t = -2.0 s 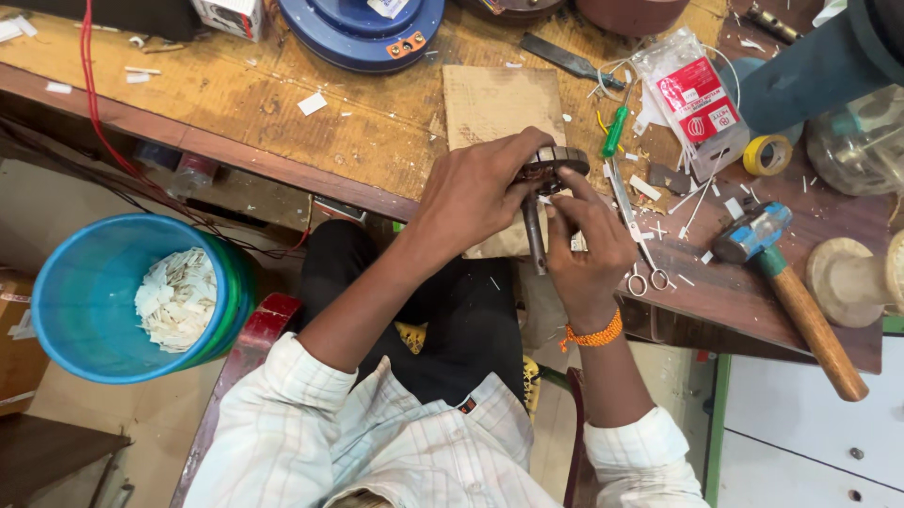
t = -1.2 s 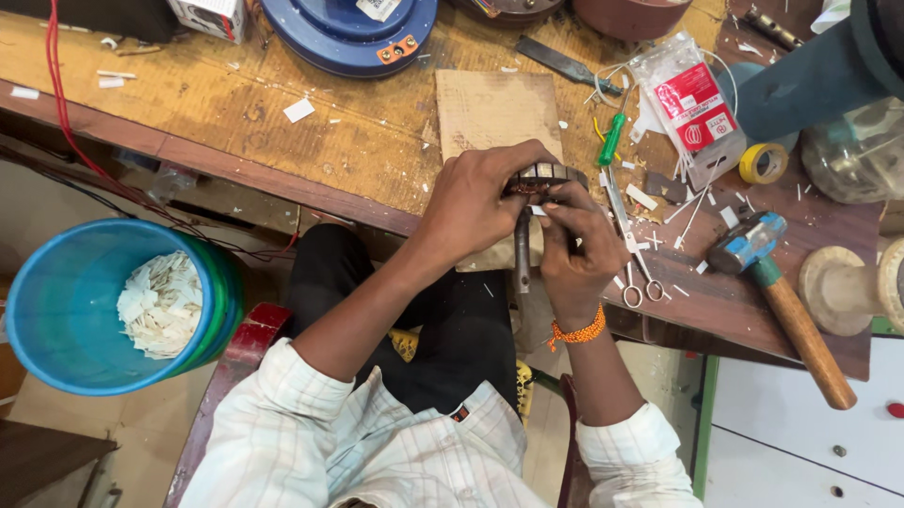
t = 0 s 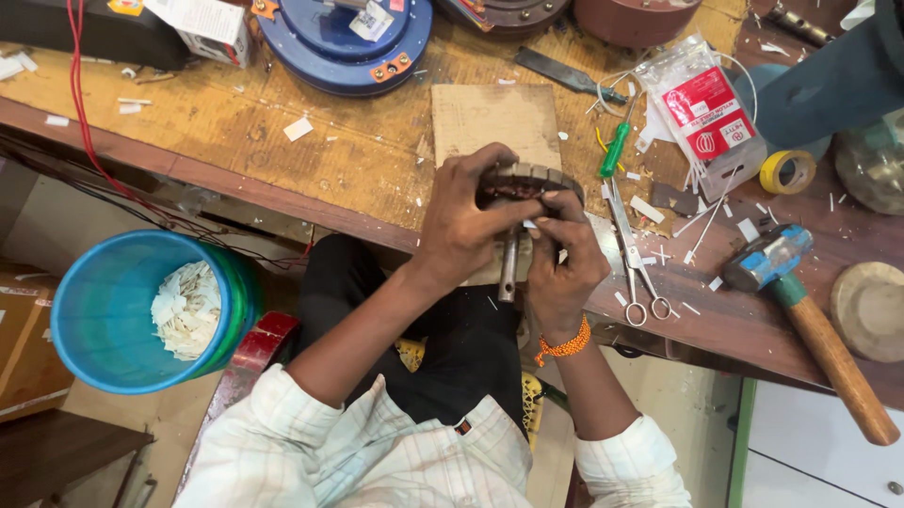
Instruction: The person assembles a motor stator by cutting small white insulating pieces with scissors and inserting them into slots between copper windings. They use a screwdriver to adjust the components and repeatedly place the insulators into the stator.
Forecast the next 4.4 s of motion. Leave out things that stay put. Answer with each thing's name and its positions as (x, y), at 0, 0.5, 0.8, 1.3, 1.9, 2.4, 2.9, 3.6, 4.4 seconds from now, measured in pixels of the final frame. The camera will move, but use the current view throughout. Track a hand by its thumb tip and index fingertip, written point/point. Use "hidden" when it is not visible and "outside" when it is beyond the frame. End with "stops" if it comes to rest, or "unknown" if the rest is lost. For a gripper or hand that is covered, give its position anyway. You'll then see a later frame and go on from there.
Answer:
copper-wound motor stator with shaft: (525, 189) (517, 199) (514, 206) (532, 200) (538, 196) (546, 199) stops
small white insulating piece: (530, 224) (518, 234) (514, 240) (573, 218) (565, 203) (569, 204) (571, 204) (571, 202) hidden
left hand: (512, 223)/(530, 204) (513, 209)/(524, 169) (512, 218)/(521, 195) (531, 217)/(525, 181) (548, 214)/(534, 186) (558, 218)/(535, 199) (562, 220)/(540, 194) (563, 217)/(541, 193) (555, 214)/(543, 191)
right hand: (535, 220)/(545, 220) (526, 228)/(536, 230) (525, 236)/(535, 235) (570, 221)/(584, 217) (576, 208)/(585, 199) (582, 213)/(581, 206) (588, 213)/(586, 206) (590, 209)/(583, 205) (583, 217)/(573, 205)

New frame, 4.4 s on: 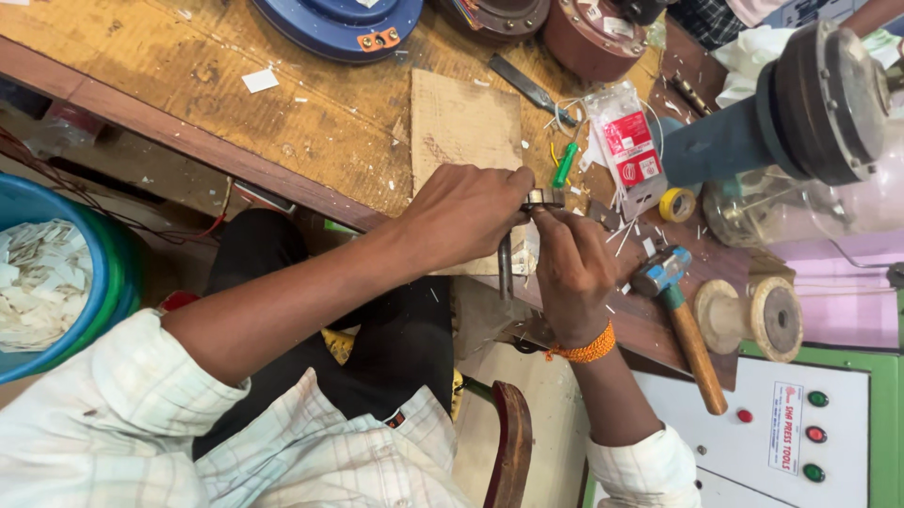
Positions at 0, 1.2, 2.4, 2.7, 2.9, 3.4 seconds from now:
copper-wound motor stator with shaft: (517, 202) (479, 258) (490, 190) (496, 192) (489, 179) (495, 185)
left hand: (518, 215)/(509, 193) (476, 285)/(480, 242) (499, 204)/(504, 159) (498, 207)/(504, 165) (492, 196)/(499, 153) (485, 206)/(492, 159)
right hand: (544, 221)/(541, 209) (509, 290)/(503, 247) (524, 221)/(535, 193) (526, 231)/(519, 193) (521, 219)/(513, 185) (500, 234)/(495, 214)

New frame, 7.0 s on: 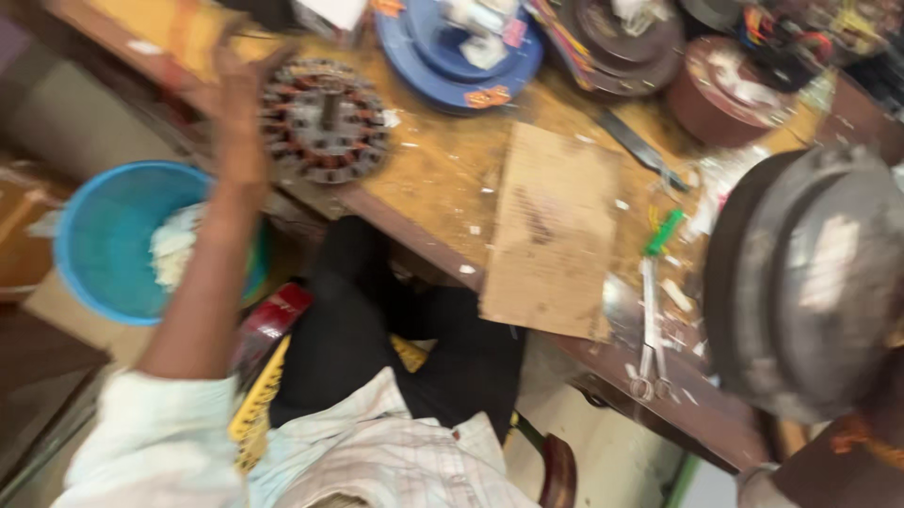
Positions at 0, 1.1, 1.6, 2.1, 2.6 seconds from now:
round dark grey fan motor housing: (816, 279) (595, 229) stops
left hand: (238, 63)/(241, 16) (339, 133)/(323, 105) (486, 302)/(484, 280) (434, 297)/(436, 288) (524, 264)/(516, 200)
right hand: outside/(888, 251) (643, 273)/(678, 207) (651, 229)/(668, 212) (728, 224)/(750, 247) (720, 211)/(681, 179)

